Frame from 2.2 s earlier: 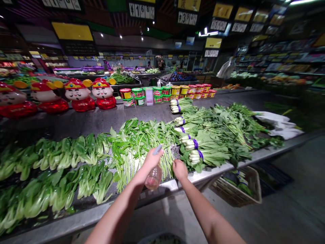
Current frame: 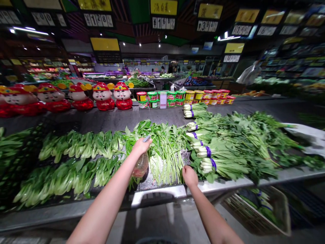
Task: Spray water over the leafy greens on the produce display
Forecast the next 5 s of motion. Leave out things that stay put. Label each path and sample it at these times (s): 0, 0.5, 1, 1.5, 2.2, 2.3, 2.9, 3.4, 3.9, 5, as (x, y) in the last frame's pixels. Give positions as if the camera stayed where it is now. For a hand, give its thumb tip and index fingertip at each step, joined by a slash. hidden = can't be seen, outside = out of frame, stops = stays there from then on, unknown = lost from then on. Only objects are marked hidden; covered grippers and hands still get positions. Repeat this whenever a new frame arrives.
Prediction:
clear pink spray bottle: (141, 163) (135, 164) (129, 167) (123, 176) (118, 189) (118, 190) (116, 195) (121, 199) (131, 194) (151, 188)
left hand: (152, 140)/(150, 145) (145, 140)/(144, 146) (138, 140)/(137, 147) (131, 147)/(131, 151) (124, 157)/(125, 159) (124, 157)/(125, 161) (122, 162)/(123, 163) (129, 164)/(131, 164) (140, 161)/(142, 162) (162, 158)/(161, 161)

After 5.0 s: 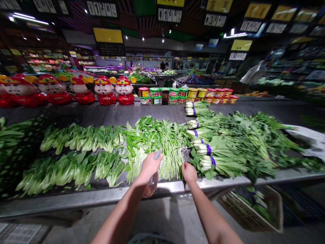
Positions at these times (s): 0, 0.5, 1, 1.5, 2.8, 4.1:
clear pink spray bottle: (151, 182) (151, 186) (146, 195) (143, 200) (144, 205) (132, 190)
left hand: (163, 154)/(161, 156) (164, 158)/(164, 158) (161, 166)/(162, 166) (157, 171)/(158, 169) (156, 175)/(158, 174) (139, 160)/(139, 159)

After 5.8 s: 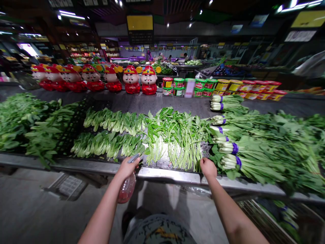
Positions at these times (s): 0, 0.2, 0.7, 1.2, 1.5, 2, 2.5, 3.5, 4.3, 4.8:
clear pink spray bottle: (127, 185) (128, 185) (127, 190) (132, 182) (136, 169) (144, 157) (161, 150) (170, 153) stops
left hand: (140, 158)/(140, 162) (140, 159)/(141, 159) (143, 162)/(142, 169) (143, 156)/(142, 152) (144, 145)/(144, 145) (152, 134)/(152, 138) (171, 127)/(170, 131) (181, 132)/(179, 137) (183, 135)/(181, 141) (185, 135)/(182, 140)

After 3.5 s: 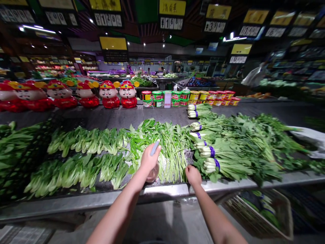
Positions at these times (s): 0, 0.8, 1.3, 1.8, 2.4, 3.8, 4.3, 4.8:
clear pink spray bottle: (153, 170) (153, 172) (154, 171) (156, 174) (157, 179) (121, 186) (102, 192) (90, 197)
left hand: (161, 146)/(160, 151) (164, 148)/(162, 154) (166, 148)/(164, 153) (169, 150)/(167, 157) (172, 156)/(172, 159) (131, 158)/(133, 160) (113, 160)/(117, 163) (103, 163)/(108, 163)
right hand: (187, 167)/(187, 171) (187, 167)/(187, 171) (187, 167)/(186, 171) (187, 167)/(187, 171) (187, 167)/(187, 171) (169, 166)/(168, 166) (134, 175)/(132, 170) (125, 179)/(126, 173)

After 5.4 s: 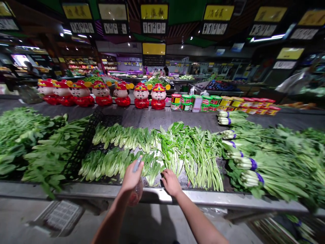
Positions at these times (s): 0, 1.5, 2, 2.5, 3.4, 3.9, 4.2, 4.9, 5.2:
clear pink spray bottle: (136, 189) (101, 191) (91, 191) (85, 190) (82, 186) (80, 188) (72, 185) (64, 186) (60, 190)
left hand: (143, 162)/(144, 162) (115, 162)/(119, 160) (105, 161)/(110, 161) (101, 157)/(105, 158) (94, 155)/(96, 161) (90, 158)/(94, 160) (82, 155)/(86, 159) (75, 155)/(79, 156) (73, 156)/(76, 160)
right hand: (163, 178)/(161, 173) (152, 174)/(152, 172) (152, 174)/(152, 172) (153, 174)/(153, 172) stops

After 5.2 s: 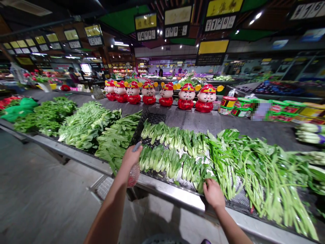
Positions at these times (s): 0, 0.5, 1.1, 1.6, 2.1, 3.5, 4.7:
clear pink spray bottle: (133, 173) (129, 178) (126, 198) (125, 208) (133, 211) (143, 206) (149, 210)
left hand: (142, 146)/(141, 149) (139, 151)/(138, 149) (135, 166)/(134, 174) (135, 174)/(135, 180) (143, 175)/(142, 183) (155, 174)/(156, 176) (163, 180)/(162, 185)

